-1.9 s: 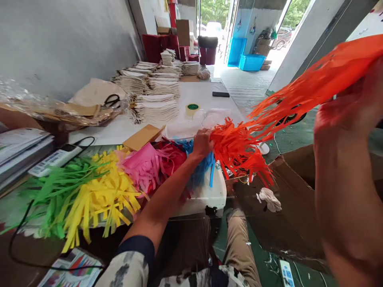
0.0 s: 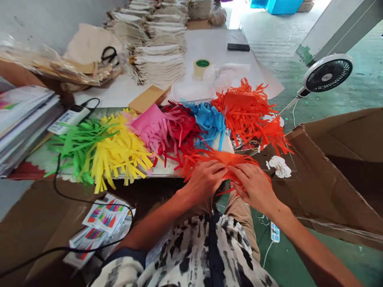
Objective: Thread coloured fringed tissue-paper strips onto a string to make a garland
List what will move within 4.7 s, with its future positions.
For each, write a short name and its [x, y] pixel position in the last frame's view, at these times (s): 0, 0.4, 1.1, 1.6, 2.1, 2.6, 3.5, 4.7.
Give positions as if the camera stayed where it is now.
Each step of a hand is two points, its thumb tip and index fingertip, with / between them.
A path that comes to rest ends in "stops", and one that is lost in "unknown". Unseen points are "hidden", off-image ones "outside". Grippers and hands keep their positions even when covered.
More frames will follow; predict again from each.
orange fringed tissue-paper sheet: [224, 163] [227, 162] [230, 162] [231, 160] [234, 160] [228, 165] [228, 167] [222, 168]
left hand: [223, 176]/[228, 171] [215, 159]/[214, 160] [221, 158]/[228, 156] [222, 168]/[229, 173] [224, 171]/[229, 166] [225, 180]/[229, 171] [223, 178]/[228, 173] [211, 165]/[206, 168]
right hand: [233, 182]/[229, 168] [238, 164]/[240, 166] [237, 160]/[242, 166] [241, 177]/[232, 169] [240, 171]/[236, 170] [233, 177]/[231, 169] [239, 176]/[237, 173] [234, 168]/[239, 175]

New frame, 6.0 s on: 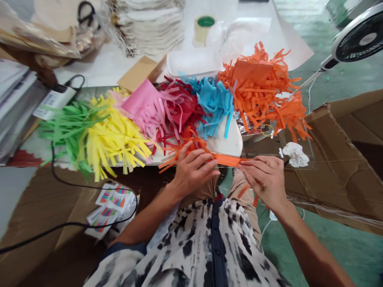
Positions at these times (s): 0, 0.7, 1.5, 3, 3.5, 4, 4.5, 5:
orange fringed tissue-paper sheet: [228, 160] [228, 161] [228, 160] [230, 159] [229, 159] [223, 162] [219, 179] [216, 167]
left hand: [219, 171]/[218, 162] [219, 159]/[215, 159] [217, 156]/[214, 156] [226, 159]/[222, 159] [218, 155]/[218, 153] [222, 171]/[226, 166] [229, 172]/[232, 169] [226, 148]/[218, 150]
right hand: [244, 169]/[239, 167] [241, 159]/[246, 162] [240, 156]/[248, 161] [238, 159]/[238, 159] [243, 157]/[245, 158] [231, 170]/[227, 169] [241, 159]/[236, 156] [226, 137]/[223, 137]

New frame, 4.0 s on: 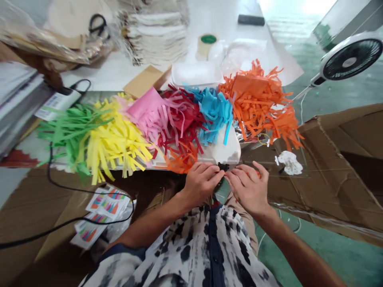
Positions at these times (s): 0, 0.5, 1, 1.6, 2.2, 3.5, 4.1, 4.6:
orange fringed tissue-paper sheet: [223, 167] [221, 183] [218, 172] [209, 153] [203, 150] [222, 169] [227, 168] [255, 150]
left hand: [222, 176]/[226, 172] [231, 177]/[233, 174] [228, 154]/[220, 155] [208, 127]/[208, 133] [202, 124]/[202, 124] [235, 172]/[227, 164] [240, 172]/[236, 166] [244, 159]/[241, 164]
right hand: [231, 175]/[227, 174] [242, 164]/[237, 162] [228, 144]/[225, 144] [204, 76]/[206, 75] [204, 76]/[207, 80] [239, 168]/[239, 170] [241, 168]/[240, 168] [293, 122]/[288, 132]

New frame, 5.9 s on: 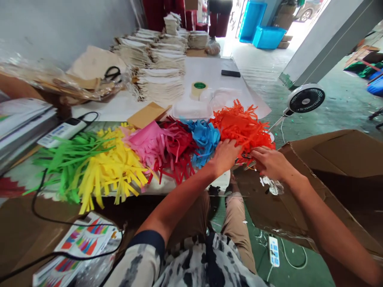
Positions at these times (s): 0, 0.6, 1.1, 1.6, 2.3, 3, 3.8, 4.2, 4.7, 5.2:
blue fringed tissue-paper sheet: hidden hidden hidden [200, 142] [200, 142] [197, 138] [209, 97] [209, 126] [219, 226] [209, 189]
left hand: [233, 153]/[239, 152] [206, 154]/[208, 147] [210, 173]/[211, 175] [198, 136]/[199, 134] [199, 137]/[200, 137] [197, 136]/[197, 127] [197, 132]/[193, 122] [208, 119]/[206, 108] [225, 170]/[218, 170] [203, 180]/[205, 151]
right hand: [259, 161]/[251, 158] [210, 138]/[205, 133] [201, 143]/[200, 141] [206, 135]/[206, 132] [272, 182]/[273, 185] [202, 132]/[204, 134] [226, 69]/[229, 73] [235, 111]/[237, 111] [243, 183]/[226, 163] [227, 183]/[228, 168]

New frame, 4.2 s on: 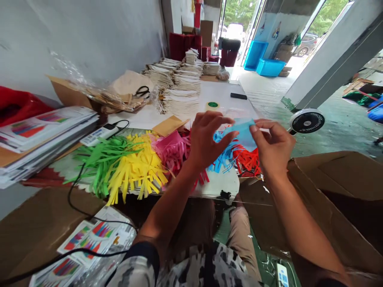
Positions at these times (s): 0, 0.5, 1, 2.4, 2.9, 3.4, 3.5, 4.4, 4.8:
blue fringed tissue-paper sheet: [239, 134] [250, 193] [227, 186] [225, 185] [223, 184] [235, 189] [236, 188] [229, 188] [229, 186]
left hand: [232, 131]/[231, 123] [246, 167]/[237, 168] [218, 182]/[220, 157] [215, 185]/[211, 185] [207, 180]/[205, 174] [230, 211]/[232, 190] [229, 213]/[234, 193] [224, 206]/[228, 197] [220, 188]/[216, 190]
right hand: [252, 126]/[253, 127] [259, 177]/[243, 165] [240, 186]/[240, 173] [236, 190]/[238, 192] [236, 190]/[239, 191] [250, 190]/[249, 187] [264, 191]/[259, 182] [238, 204]/[233, 197] [239, 191]/[240, 193]

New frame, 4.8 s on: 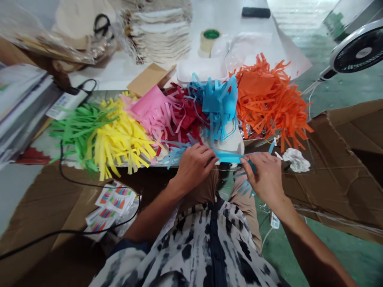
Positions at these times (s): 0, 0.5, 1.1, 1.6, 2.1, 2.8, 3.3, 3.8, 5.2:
left hand: [217, 159]/[214, 160] [216, 151]/[209, 151] [208, 151]/[213, 143] [214, 162]/[214, 160] [227, 159]/[225, 156] [215, 151]/[211, 152] [223, 156]/[228, 154] [206, 151]/[211, 153] [220, 160]/[225, 156]
right hand: [242, 161]/[243, 162] [242, 157]/[246, 157] [241, 169]/[232, 160] [249, 167]/[244, 161] [237, 160]/[235, 157] [240, 153]/[243, 155] [237, 156]/[232, 155] [246, 161]/[242, 158] [233, 156]/[228, 152]

